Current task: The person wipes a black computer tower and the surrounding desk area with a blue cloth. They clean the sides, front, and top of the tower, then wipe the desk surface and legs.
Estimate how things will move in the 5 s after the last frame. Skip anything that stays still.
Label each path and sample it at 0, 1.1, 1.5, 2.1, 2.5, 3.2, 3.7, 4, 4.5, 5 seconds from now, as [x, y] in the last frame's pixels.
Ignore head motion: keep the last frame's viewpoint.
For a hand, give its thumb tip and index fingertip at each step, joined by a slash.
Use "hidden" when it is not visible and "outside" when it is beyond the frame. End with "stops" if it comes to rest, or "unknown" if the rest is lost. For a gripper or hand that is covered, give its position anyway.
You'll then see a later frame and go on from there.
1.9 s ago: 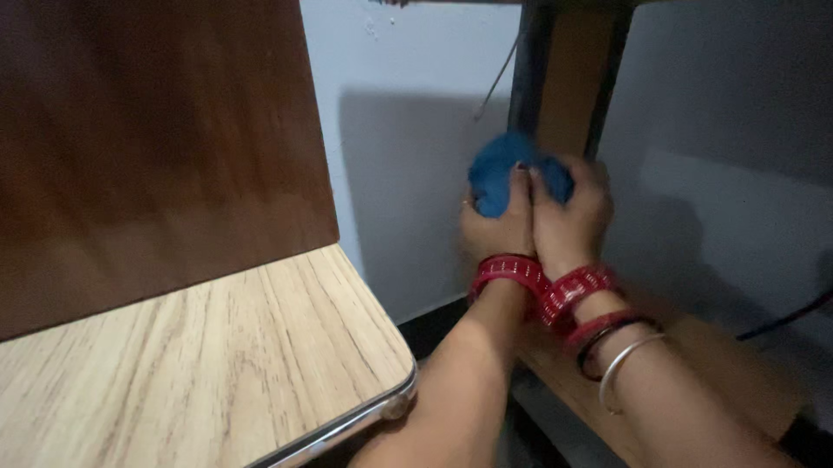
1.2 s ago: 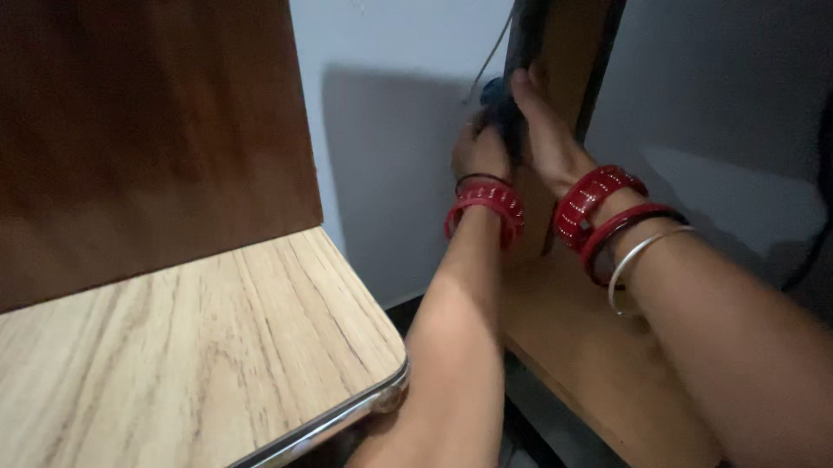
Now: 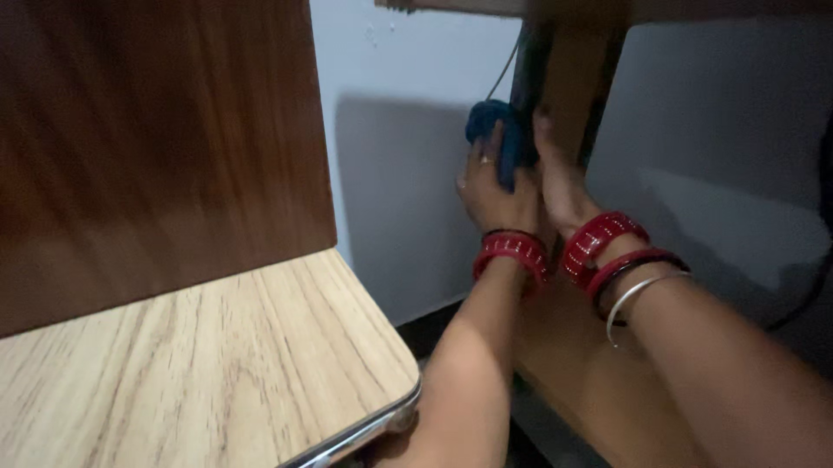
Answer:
blue cloth: [496, 133] [503, 116] [500, 211] [584, 95] [541, 277] [663, 294] [629, 216] [631, 57] [767, 73] outside
left hand: [518, 170]/[499, 125] [543, 125]/[514, 109] [539, 253]/[531, 227] [517, 253]/[497, 205] [510, 261]/[499, 216] [536, 270]/[519, 234] [563, 191]/[550, 176] [537, 74]/[535, 69] [540, 50]/[574, 80] [659, 147]/[710, 160]
right hand: [545, 125]/[531, 120] [577, 241]/[542, 253] [586, 244]/[561, 251] [553, 133]/[585, 111] [544, 282]/[557, 279] [617, 342]/[630, 320] [594, 230]/[629, 197] [584, 94]/[676, 46] outside unknown

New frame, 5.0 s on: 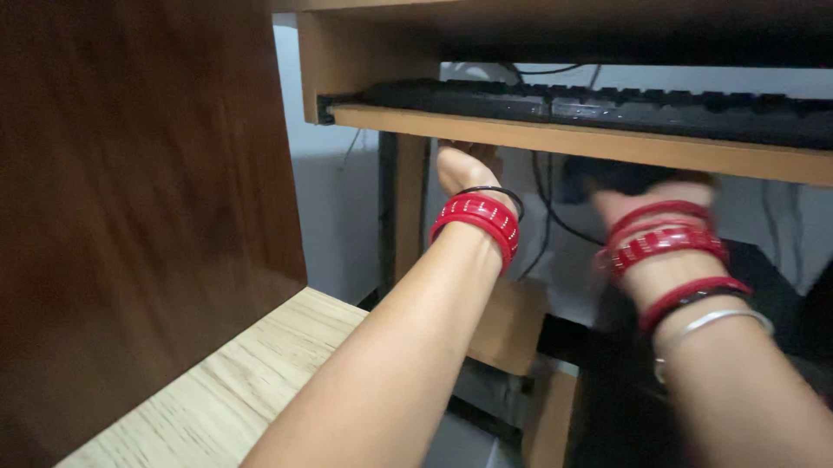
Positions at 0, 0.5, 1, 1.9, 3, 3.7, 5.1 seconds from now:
blue cloth: [625, 178] [689, 212] outside [513, 193] [822, 226] hidden outside
left hand: [470, 191]/[492, 193] [574, 170]/[594, 167] [677, 170]/[719, 156] [466, 163]/[472, 165] [485, 157]/[506, 148] [403, 166]/[420, 159] [468, 151]/[494, 141]
right hand: [672, 132]/[628, 111] [782, 168]/[745, 144] outside [553, 167]/[548, 158] [775, 131]/[726, 102] [463, 192]/[478, 169] [726, 114]/[727, 126]

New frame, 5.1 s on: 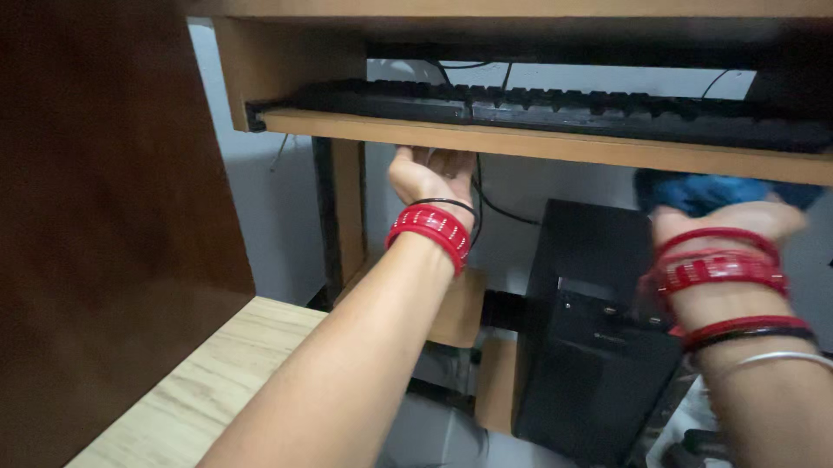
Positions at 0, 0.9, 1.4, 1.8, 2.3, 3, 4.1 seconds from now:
blue cloth: [713, 194] [769, 191] [593, 170] [516, 172] [657, 143] [340, 139] outside
left hand: [404, 136]/[427, 125] [554, 129]/[560, 149] [559, 132]/[561, 162] [524, 218]/[533, 177] [648, 189]/[699, 141] [340, 168]/[340, 108] outside
right hand: [623, 95]/[624, 106] [756, 130]/[749, 144] [554, 164]/[538, 173] [647, 144]/[678, 68] [711, 180]/[703, 134] [708, 178]/[698, 137] outside

